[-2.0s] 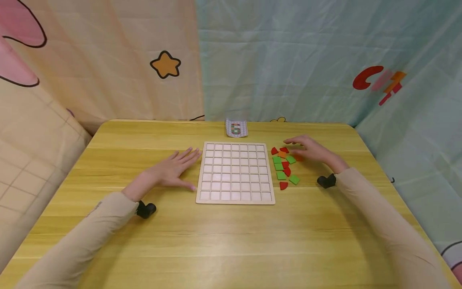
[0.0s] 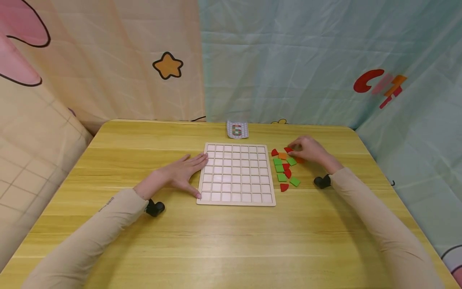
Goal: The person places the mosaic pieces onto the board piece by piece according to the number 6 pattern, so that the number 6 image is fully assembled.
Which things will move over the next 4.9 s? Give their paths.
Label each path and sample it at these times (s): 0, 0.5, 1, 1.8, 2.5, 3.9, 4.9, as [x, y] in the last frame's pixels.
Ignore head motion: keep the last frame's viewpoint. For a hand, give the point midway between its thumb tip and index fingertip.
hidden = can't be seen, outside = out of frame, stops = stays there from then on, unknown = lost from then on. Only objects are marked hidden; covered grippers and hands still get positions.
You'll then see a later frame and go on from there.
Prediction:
red quarter-circle tile: [288, 149] [287, 150] [286, 149] [274, 148] [257, 150] [244, 156] [244, 156]
right hand: [287, 150] [286, 151] [286, 150] [271, 150] [254, 152] [241, 157] [258, 154]

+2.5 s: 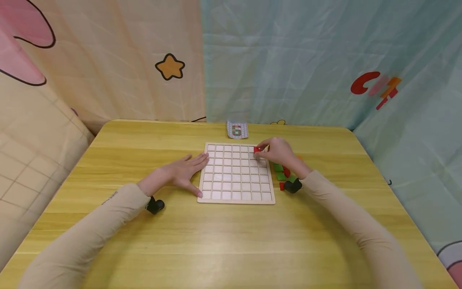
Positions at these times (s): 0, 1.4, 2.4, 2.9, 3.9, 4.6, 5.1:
red quarter-circle tile: [257, 149] [244, 155] stops
right hand: [254, 152] [241, 157] [258, 153] [279, 156] [298, 158] stops

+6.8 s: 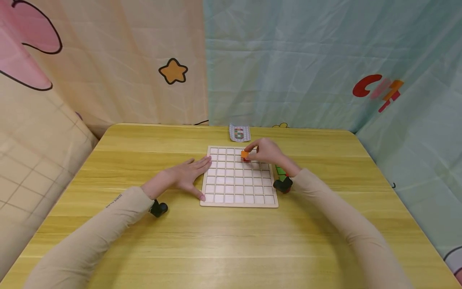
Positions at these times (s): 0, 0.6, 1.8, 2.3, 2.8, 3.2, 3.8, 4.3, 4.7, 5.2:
right hand: [242, 156] [237, 159] [242, 154] [263, 150] [271, 155] stops

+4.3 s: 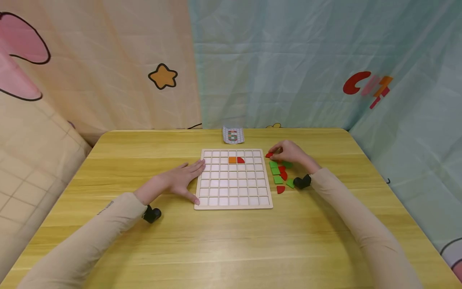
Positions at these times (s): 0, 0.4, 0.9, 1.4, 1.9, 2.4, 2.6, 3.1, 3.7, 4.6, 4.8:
red quarter-circle tile: [269, 155] [268, 155] [268, 151] [263, 151] [255, 151] [245, 153] [242, 153] [233, 155] [226, 158] stops
right hand: [268, 156] [267, 156] [267, 153] [261, 153] [253, 153] [243, 153] [240, 154] [231, 156] [224, 159] stops

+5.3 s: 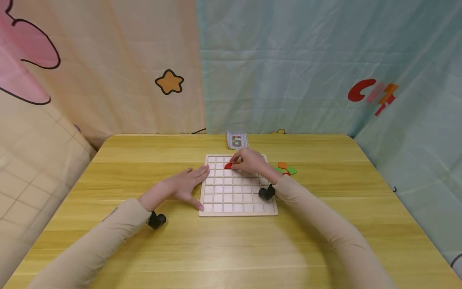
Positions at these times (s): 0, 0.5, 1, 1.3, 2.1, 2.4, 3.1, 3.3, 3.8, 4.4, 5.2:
green square tile: [292, 171] [292, 171] [292, 171] [292, 171] [292, 171] [292, 171] [292, 171] [292, 171] [293, 170] [296, 167] [277, 166]
right hand: [228, 166] [242, 161] [265, 162] [275, 164] [284, 163] [288, 166] [291, 170] [291, 170] [293, 171] [296, 169] [276, 168]

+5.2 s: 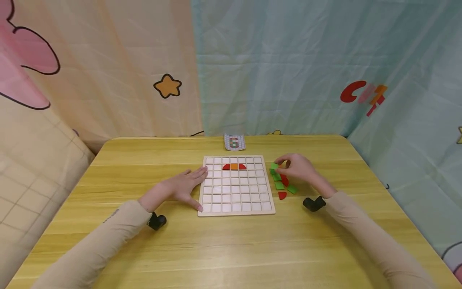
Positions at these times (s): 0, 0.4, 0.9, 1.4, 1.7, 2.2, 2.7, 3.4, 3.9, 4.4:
green square tile: [274, 166] [261, 166] [246, 167] [236, 168] [231, 169] [227, 172] stops
right hand: [273, 168] [260, 167] [245, 168] [234, 170] [229, 172] [226, 174] [225, 175] [224, 175] [227, 172] [244, 161]

